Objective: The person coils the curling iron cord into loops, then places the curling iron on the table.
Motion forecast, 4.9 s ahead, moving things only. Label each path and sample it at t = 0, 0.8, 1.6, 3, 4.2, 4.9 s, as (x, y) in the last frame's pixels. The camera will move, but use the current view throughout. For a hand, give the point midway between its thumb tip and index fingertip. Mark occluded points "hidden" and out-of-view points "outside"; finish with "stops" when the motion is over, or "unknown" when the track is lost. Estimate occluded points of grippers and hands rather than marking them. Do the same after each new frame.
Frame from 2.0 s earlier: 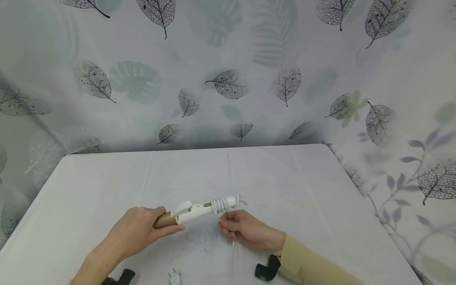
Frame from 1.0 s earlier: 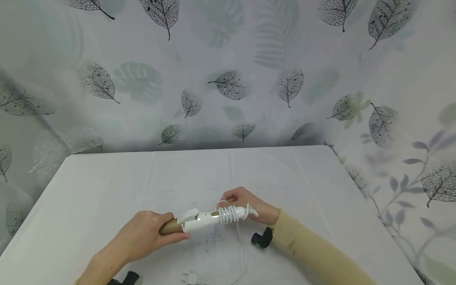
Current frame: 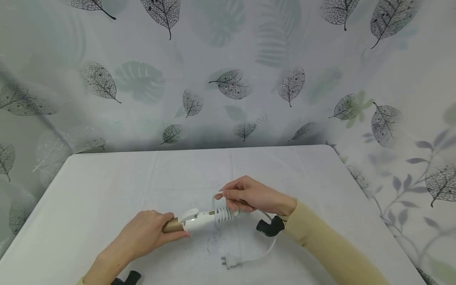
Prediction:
white and gold curling iron with cord: (203, 219) (203, 212) (203, 210) (205, 217) (205, 218) (200, 209)
right hand: (224, 201) (221, 224) (225, 236) (227, 206) (226, 197) (222, 226)

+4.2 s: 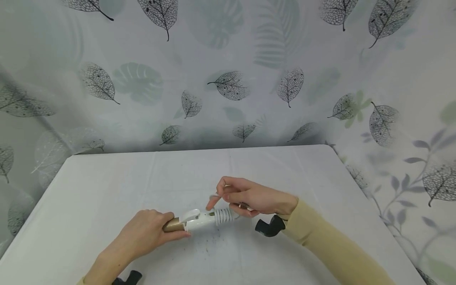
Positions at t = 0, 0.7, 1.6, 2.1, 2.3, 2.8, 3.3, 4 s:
white and gold curling iron with cord: (203, 219) (198, 210) (186, 198) (192, 208) (197, 213) (205, 222) (206, 221) (200, 211)
left hand: (178, 235) (174, 228) (162, 221) (167, 229) (169, 233) (178, 238) (181, 237) (176, 228)
right hand: (224, 198) (220, 227) (218, 233) (223, 217) (230, 211) (224, 195) (225, 190) (224, 223)

